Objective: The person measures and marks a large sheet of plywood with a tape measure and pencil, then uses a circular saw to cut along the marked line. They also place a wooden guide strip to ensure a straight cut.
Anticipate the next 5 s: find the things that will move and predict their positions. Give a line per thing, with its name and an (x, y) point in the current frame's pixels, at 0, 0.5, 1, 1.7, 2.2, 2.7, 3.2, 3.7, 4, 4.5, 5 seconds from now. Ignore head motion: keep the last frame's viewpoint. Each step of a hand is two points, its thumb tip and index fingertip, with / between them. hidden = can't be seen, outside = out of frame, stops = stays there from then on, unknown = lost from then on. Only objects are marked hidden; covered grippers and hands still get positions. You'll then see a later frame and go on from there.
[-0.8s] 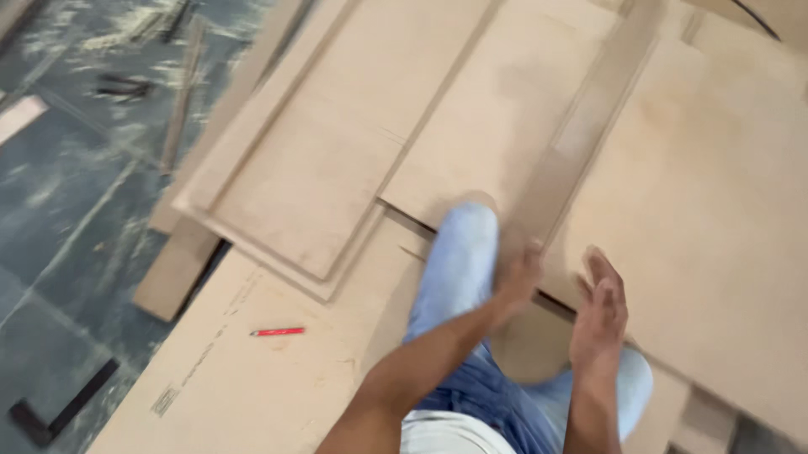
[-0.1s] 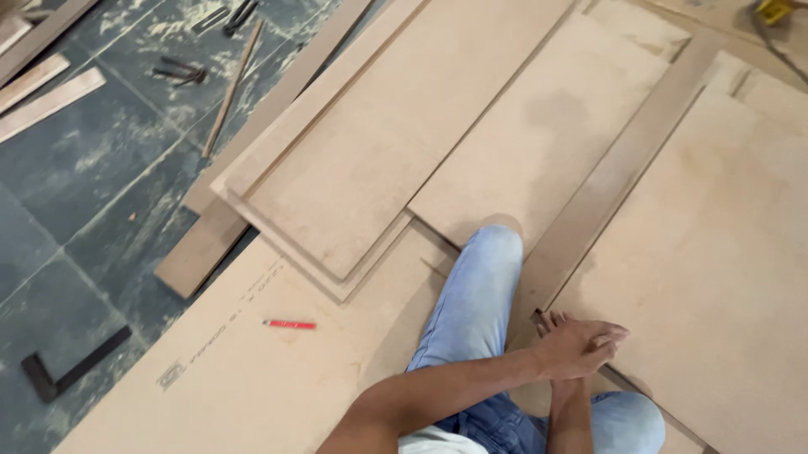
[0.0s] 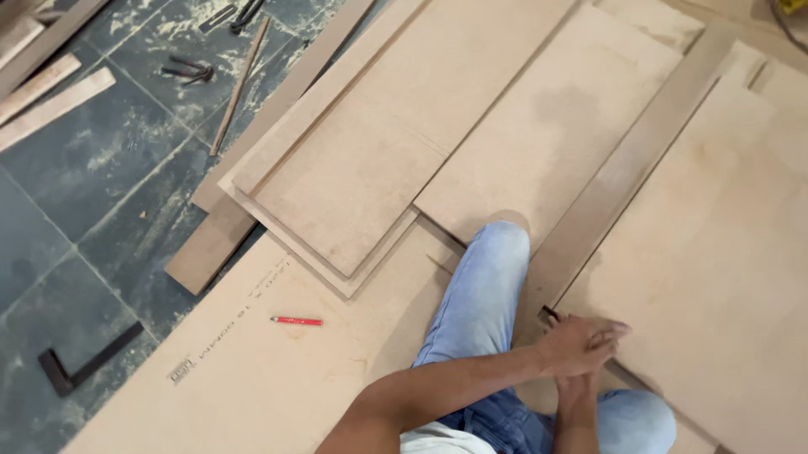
left hand: (611, 345)/(622, 323) (591, 323)/(599, 298) (616, 340)/(616, 320) (624, 342)/(629, 316) (537, 267)/(538, 266) (509, 250)/(516, 251) (498, 238)/(515, 237) (536, 366)/(537, 350) outside/(512, 433) (530, 453)/(536, 444) outside/(528, 443)
right hand: (608, 318)/(580, 298) (636, 345)/(585, 305) (682, 374)/(622, 310) (704, 373)/(625, 295) (584, 258)/(519, 239) (554, 253)/(503, 239) (552, 251)/(508, 237) (606, 275)/(574, 265) (620, 346)/(594, 331) (608, 344)/(588, 334) (607, 344)/(587, 333)

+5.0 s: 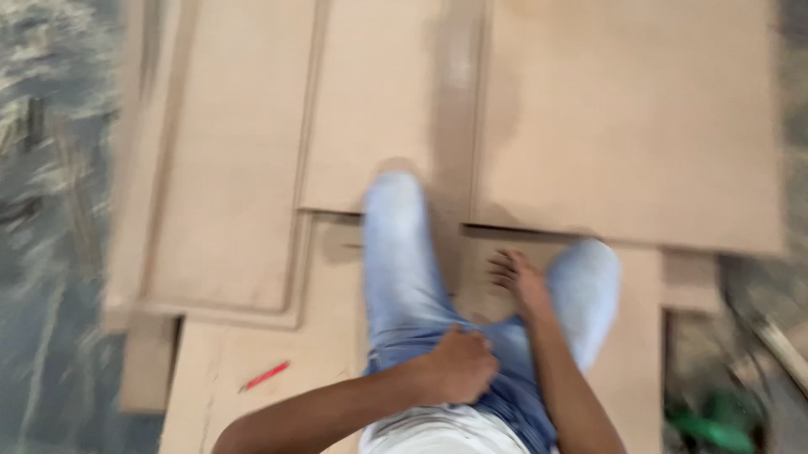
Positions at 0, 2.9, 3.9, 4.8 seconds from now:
large wide beige wooden panel: (627, 107) (627, 107) (627, 107) (607, 120)
left hand: (480, 391)/(477, 377) (468, 244)/(471, 241) (500, 277)/(498, 295) (489, 266)/(489, 276)
right hand: (514, 253)/(499, 252) (462, 232)/(461, 239) (537, 272)/(532, 271) (546, 266)/(537, 269)

